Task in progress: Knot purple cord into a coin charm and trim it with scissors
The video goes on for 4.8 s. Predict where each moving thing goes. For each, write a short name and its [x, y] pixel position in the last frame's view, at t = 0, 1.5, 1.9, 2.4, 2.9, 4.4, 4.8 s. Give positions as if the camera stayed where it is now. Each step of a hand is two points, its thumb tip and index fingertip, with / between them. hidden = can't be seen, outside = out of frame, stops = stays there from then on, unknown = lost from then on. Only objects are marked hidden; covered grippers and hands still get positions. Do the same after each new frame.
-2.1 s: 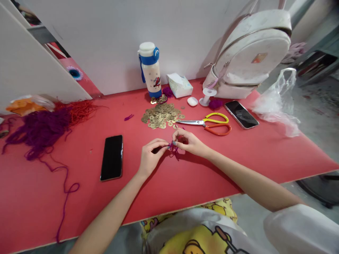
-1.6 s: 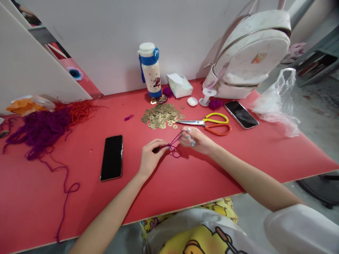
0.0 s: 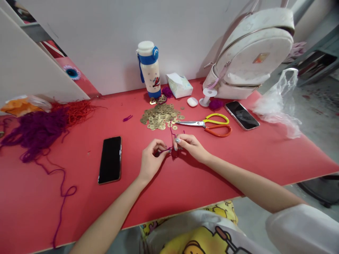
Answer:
short knotted purple cord: [171, 148] [169, 146] [169, 151] [168, 150] [170, 153] [166, 147] [164, 147]
left hand: [169, 150]/[165, 149] [169, 152]/[170, 153] [167, 153]/[169, 152] [167, 149]/[169, 151] [168, 150]/[170, 152] [161, 142]/[160, 144] [164, 145]/[164, 147]
right hand: [175, 139]/[175, 150] [172, 149]/[171, 142] [172, 147]/[174, 147] [172, 147]/[173, 148] [168, 157]/[174, 152] [177, 138]/[169, 146] [163, 159]/[164, 161]

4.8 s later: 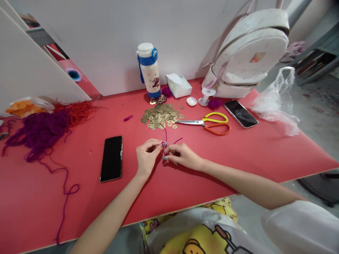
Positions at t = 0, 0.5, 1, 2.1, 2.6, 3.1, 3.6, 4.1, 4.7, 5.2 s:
short knotted purple cord: [164, 145] [168, 146] [171, 145] [170, 148] [172, 147] [170, 146] [172, 146] [174, 151] [167, 146] [166, 146]
left hand: [164, 144]/[164, 145] [167, 146]/[168, 147] [168, 146]/[170, 146] [168, 147]/[170, 149] [169, 147]/[170, 147] [169, 147]/[170, 148] [169, 149]/[171, 149] [174, 153]/[174, 155] [167, 146]/[167, 146] [164, 144]/[164, 143]
right hand: [163, 157]/[164, 159] [171, 145]/[172, 153] [176, 134]/[173, 141] [170, 146]/[171, 146] [172, 142]/[173, 142] [170, 146]/[172, 146] [180, 135]/[182, 140] [183, 123]/[183, 129] [167, 150]/[169, 153] [170, 155]/[174, 160]

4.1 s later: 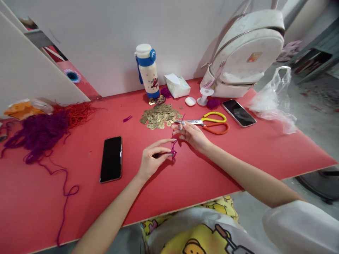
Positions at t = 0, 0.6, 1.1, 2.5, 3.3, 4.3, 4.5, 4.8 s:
short knotted purple cord: [173, 150] [166, 146] [165, 146] [170, 146] [173, 148] [167, 144] [165, 144] [164, 142]
left hand: [173, 153]/[174, 154] [166, 146]/[166, 146] [164, 144]/[164, 143] [171, 150]/[167, 146] [173, 154]/[173, 149] [163, 141]/[168, 145] stops
right hand: [182, 123]/[182, 129] [166, 150]/[169, 153] [170, 155]/[174, 160] [170, 145]/[172, 149] [174, 138]/[177, 145] [172, 141]/[172, 142] [164, 158]/[164, 149] [164, 154]/[164, 147]

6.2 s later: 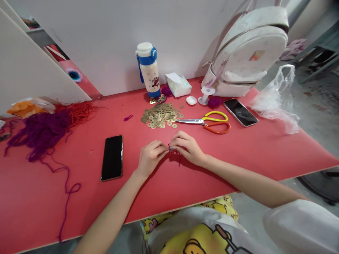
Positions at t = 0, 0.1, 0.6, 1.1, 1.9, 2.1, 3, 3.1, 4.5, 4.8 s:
short knotted purple cord: [171, 149] [171, 149] [171, 148] [173, 152] [170, 149] [169, 149] [162, 145] [162, 146] [169, 142] [170, 143]
left hand: [170, 150]/[169, 151] [171, 151]/[170, 152] [169, 150]/[170, 150] [171, 153]/[173, 148] [169, 147]/[171, 148] [170, 148]/[169, 150] [163, 141]/[162, 142] [162, 140]/[161, 142] [167, 144]/[170, 143] [168, 144]/[170, 144]
right hand: [172, 146]/[171, 150] [172, 145]/[171, 150] [173, 139]/[172, 144] [171, 141]/[171, 146] [173, 142]/[174, 148] [173, 140]/[174, 146] [164, 157]/[162, 152] [163, 160]/[164, 157] [181, 137]/[178, 147] [179, 136]/[175, 145]

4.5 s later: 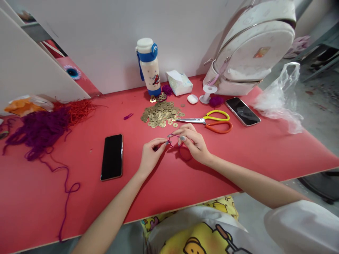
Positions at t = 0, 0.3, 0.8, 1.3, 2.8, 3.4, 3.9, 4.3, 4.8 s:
left hand: [167, 143]/[170, 142] [168, 144]/[171, 144] [167, 143]/[170, 143] [168, 144]/[171, 144] [167, 144]/[169, 144] [167, 145]/[168, 143] [166, 143]/[166, 141] [174, 148]/[174, 149] [167, 145]/[169, 145]
right hand: [182, 136]/[179, 147] [180, 136]/[176, 145] [182, 133]/[178, 140] [172, 141]/[171, 141] [173, 140]/[175, 138] [196, 113]/[192, 117] [167, 148]/[169, 146] [167, 151]/[166, 151] [167, 151]/[167, 150]

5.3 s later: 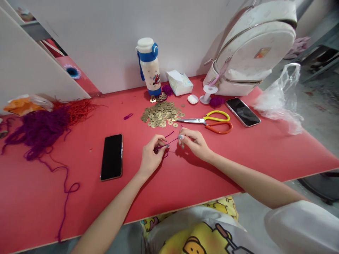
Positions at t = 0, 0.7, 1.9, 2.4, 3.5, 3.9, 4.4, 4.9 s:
short knotted purple cord: [166, 145] [165, 143] [167, 147] [174, 149] [167, 146] [171, 144] stops
left hand: [167, 145]/[166, 143] [166, 142]/[167, 144] [164, 144]/[166, 147] [174, 153]/[173, 156] [166, 144]/[167, 146] [168, 144]/[171, 143] [168, 144]/[170, 144] [168, 145]/[171, 146]
right hand: [179, 136]/[180, 146] [176, 137]/[176, 134] [169, 149]/[171, 157] [177, 132]/[184, 142] [168, 154]/[165, 159] [176, 137]/[175, 144] [175, 140]/[175, 148] [171, 142]/[171, 143]

